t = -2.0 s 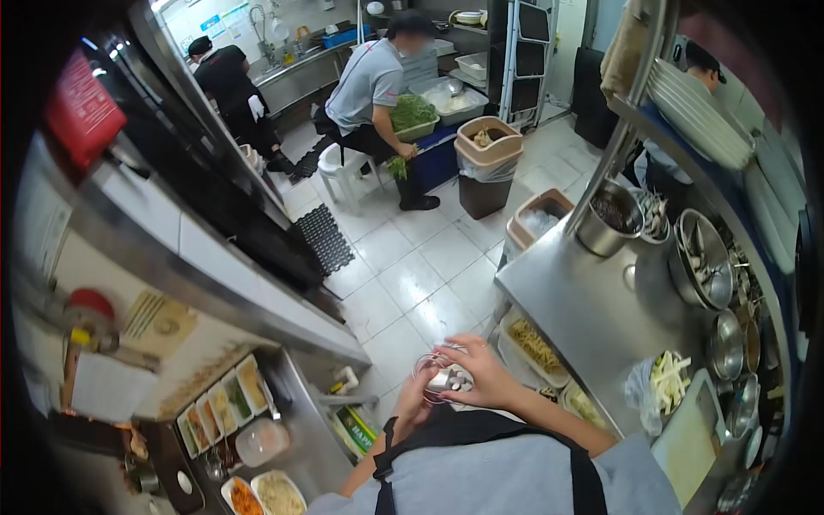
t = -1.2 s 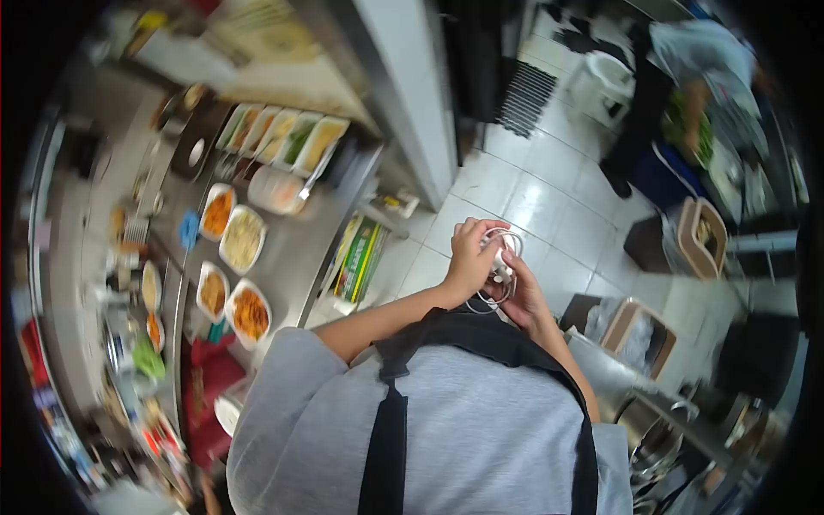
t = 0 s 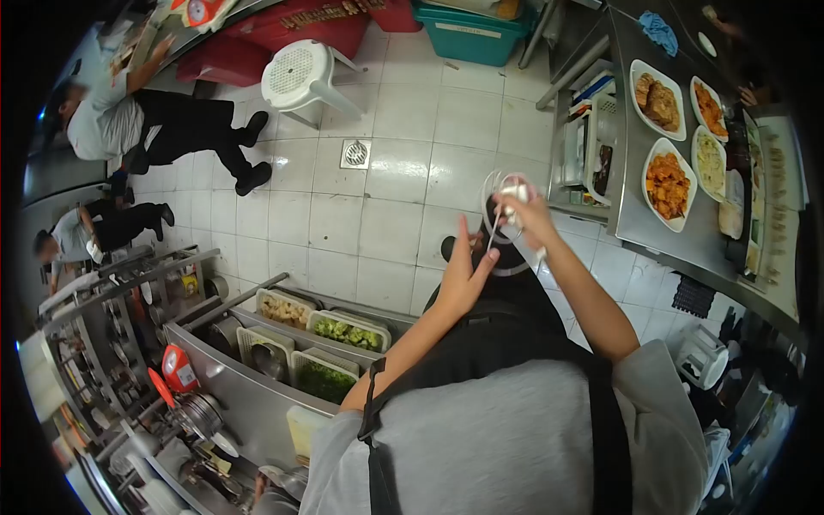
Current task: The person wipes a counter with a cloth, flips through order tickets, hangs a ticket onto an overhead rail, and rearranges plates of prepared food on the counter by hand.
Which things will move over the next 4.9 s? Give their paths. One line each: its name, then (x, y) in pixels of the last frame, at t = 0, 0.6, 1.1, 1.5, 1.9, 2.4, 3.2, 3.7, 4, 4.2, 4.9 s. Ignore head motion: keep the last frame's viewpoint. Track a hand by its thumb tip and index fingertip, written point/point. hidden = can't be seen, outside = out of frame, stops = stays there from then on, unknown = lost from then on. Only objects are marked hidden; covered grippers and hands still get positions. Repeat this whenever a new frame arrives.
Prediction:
white charger with coiled cable: (512, 206) (602, 145) hidden hidden hidden hidden hidden hidden hidden hidden hidden
left hand: (491, 253)/(465, 219) (488, 175)/(495, 164) (493, 140)/(499, 137) (444, 126)/(448, 125) (388, 131)/(390, 130) (378, 111)/(380, 111) outside outside outside outside outside
right hand: (500, 198)/(505, 182) (595, 150)/(607, 143) (599, 159)/(604, 163) (593, 165)/(611, 177) (593, 181)/(603, 198) (532, 45)/(531, 45) (630, 8)/(635, 10) outside outside outside (648, 30)/(657, 32)

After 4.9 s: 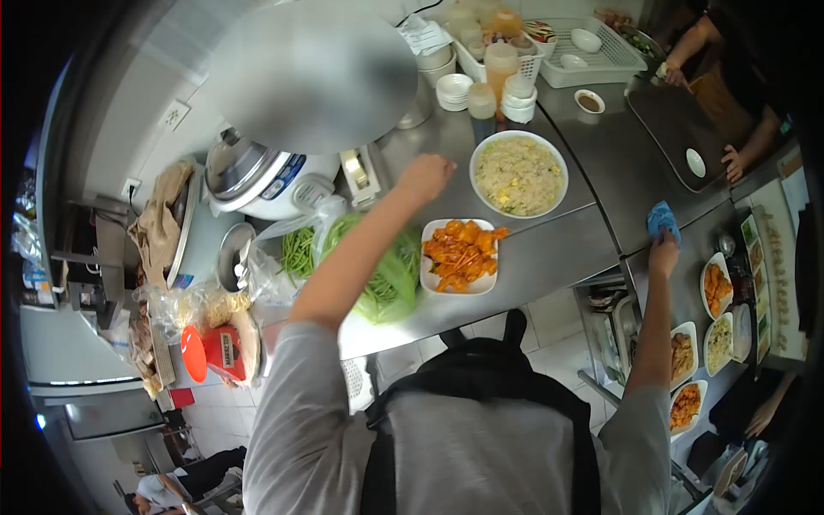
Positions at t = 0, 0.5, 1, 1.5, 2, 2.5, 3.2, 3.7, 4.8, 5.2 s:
blue cloth: (662, 221) (621, 242) (596, 240) (596, 241) (604, 240) (586, 242) (576, 292) (575, 256) (519, 280) (519, 280)
white plate of fried rice: (518, 174) (548, 179) (556, 177) stops
left hand: (453, 166)/(445, 170) (512, 180)/(515, 185) (529, 190)/(532, 198) (531, 198)/(529, 206) (519, 169)/(523, 177) (516, 173)/(519, 180) (558, 286)/(561, 272) (410, 269)/(404, 256) (192, 293)/(181, 286) (426, 325)/(423, 313)
right hand: (656, 236)/(663, 228) (602, 256)/(607, 253) (583, 226)/(581, 221) (603, 248)/(601, 237) (615, 211)/(615, 208) (591, 238)/(590, 232) (585, 290)/(581, 277) (608, 252)/(600, 239) (521, 272)/(511, 257) (446, 302)/(439, 272)

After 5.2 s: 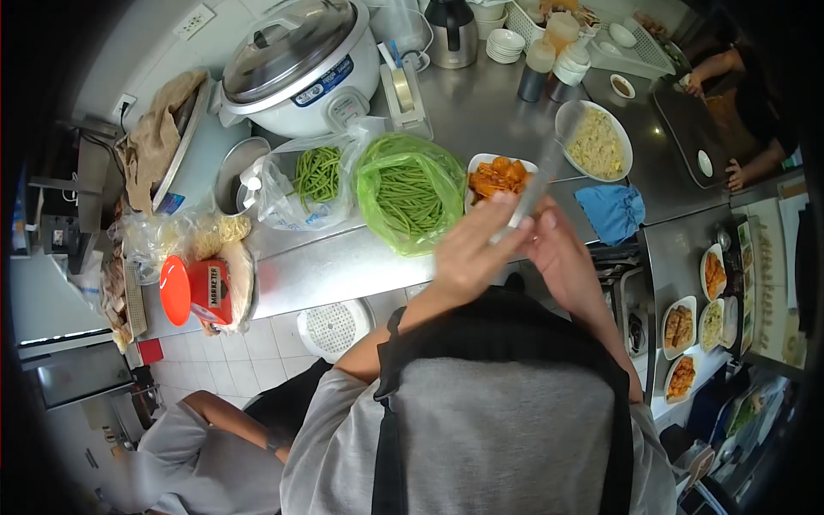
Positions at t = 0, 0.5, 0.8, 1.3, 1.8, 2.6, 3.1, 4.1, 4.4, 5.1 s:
metal tongs: (541, 174) (590, 204) (572, 178) (574, 177) (543, 191) (544, 218) (526, 209) (573, 220) (568, 217) (573, 212)
left hand: (512, 240)/(525, 220) (508, 260)/(517, 250) (504, 255)/(509, 245) (482, 251)/(487, 241) (450, 239)/(458, 225) (437, 237)/(443, 226) (439, 240)/(446, 229) (450, 227)/(450, 203) (447, 225)/(451, 210) (453, 233)/(458, 217)
right hand: (548, 212)/(531, 186) (611, 227)/(609, 193) (601, 196)/(586, 168) (600, 192)/(592, 173) (566, 212)/(559, 180) (565, 236)/(559, 218) (563, 229)/(548, 205) (601, 241)/(597, 212) (591, 239)/(588, 215) (607, 226)/(598, 201)

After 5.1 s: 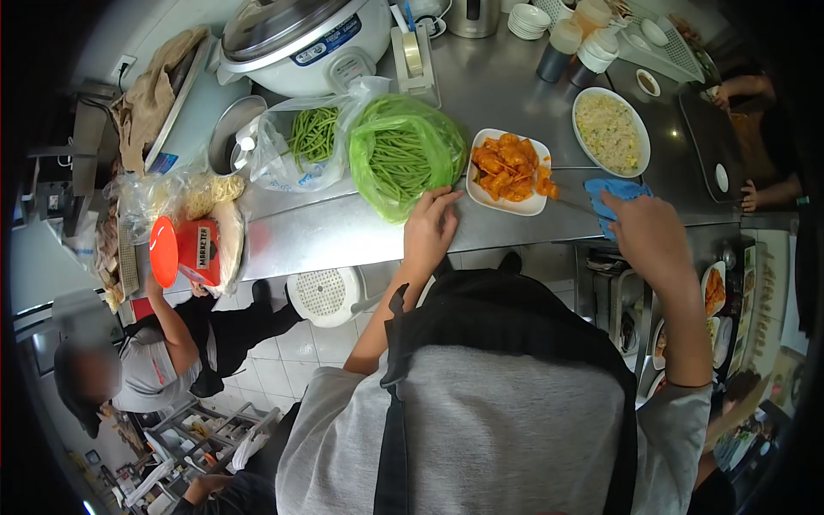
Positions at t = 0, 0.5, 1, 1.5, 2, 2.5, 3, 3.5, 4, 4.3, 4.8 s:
metal tongs: (582, 206) (546, 185) (558, 194) (569, 175) (557, 169) (563, 174) (569, 184) (553, 172) (562, 166) (561, 161) (564, 167)
left hand: (451, 210)/(457, 193) (432, 219)/(439, 202) (446, 221)/(456, 205) (466, 219)/(473, 204) (458, 210)/(465, 196) (450, 211)/(459, 197) (453, 217)/(463, 202) (448, 221)/(457, 204) stops
right hand: (617, 228)/(610, 199) (585, 212)/(570, 180) (592, 219)/(582, 187) (586, 201)/(587, 175) (582, 192)/(572, 179) (583, 202)/(577, 185) (594, 211)/(592, 184) (581, 195)/(574, 172) (580, 184)/(574, 166) (597, 182)/(582, 178) (597, 187)/(586, 182)

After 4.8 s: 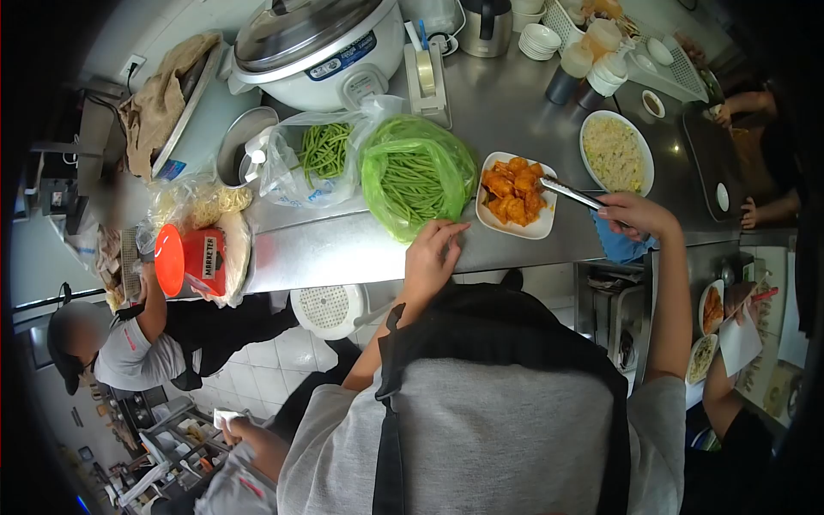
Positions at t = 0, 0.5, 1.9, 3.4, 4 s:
metal tongs: (572, 193) (444, 189) hidden hidden hidden
pink order pad: (739, 341) hidden (670, 267) (214, 460) (169, 432)
left hand: (454, 242)/(464, 227) (465, 221)/(486, 207) (570, 299)/(589, 273) (236, 456)/(222, 441) (190, 426)/(180, 426)
right hand: (602, 214)/(592, 207) (473, 247)/(481, 174) (680, 323)/(666, 288) (228, 436)/(229, 428) (178, 414)/(184, 413)

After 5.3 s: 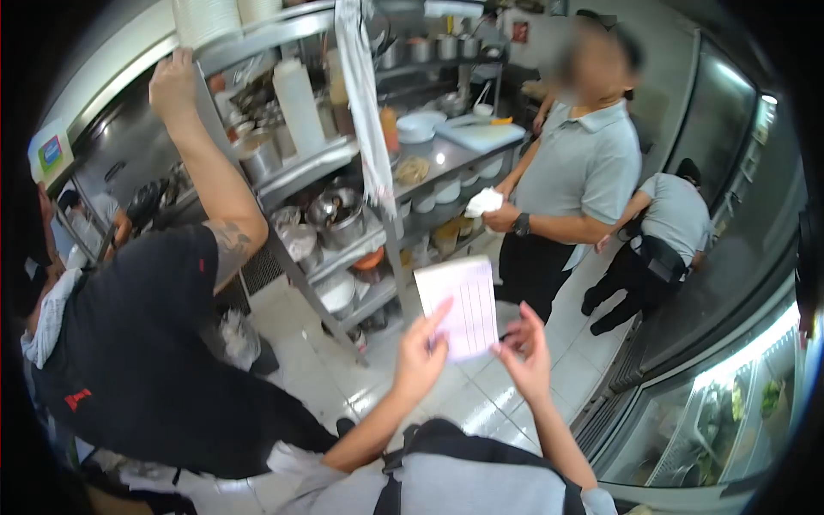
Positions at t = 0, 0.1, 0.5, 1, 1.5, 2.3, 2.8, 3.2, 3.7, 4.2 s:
pink order pad: (458, 308) (452, 269) (439, 179) (452, 128) (455, 122) (437, 133) (427, 136) (438, 139) (445, 143) (438, 141)
left hand: (441, 336)/(448, 301) (440, 299)/(441, 262) (433, 202)/(425, 173) (449, 142)/(439, 118) (453, 133)/(444, 112) (434, 140)/(423, 126) (425, 142)/(412, 131) (440, 141)/(428, 125) (441, 146)/(427, 133) (435, 149)/(443, 157)
right hand: (497, 347)/(520, 311) (497, 309)/(514, 268) (449, 204)/(450, 172) (458, 142)/(461, 122) (460, 132)/(462, 116) (492, 76)/(476, 81) (432, 114)/(428, 116) (441, 131)/(435, 135) (451, 136)/(446, 140) (446, 131)/(443, 133)

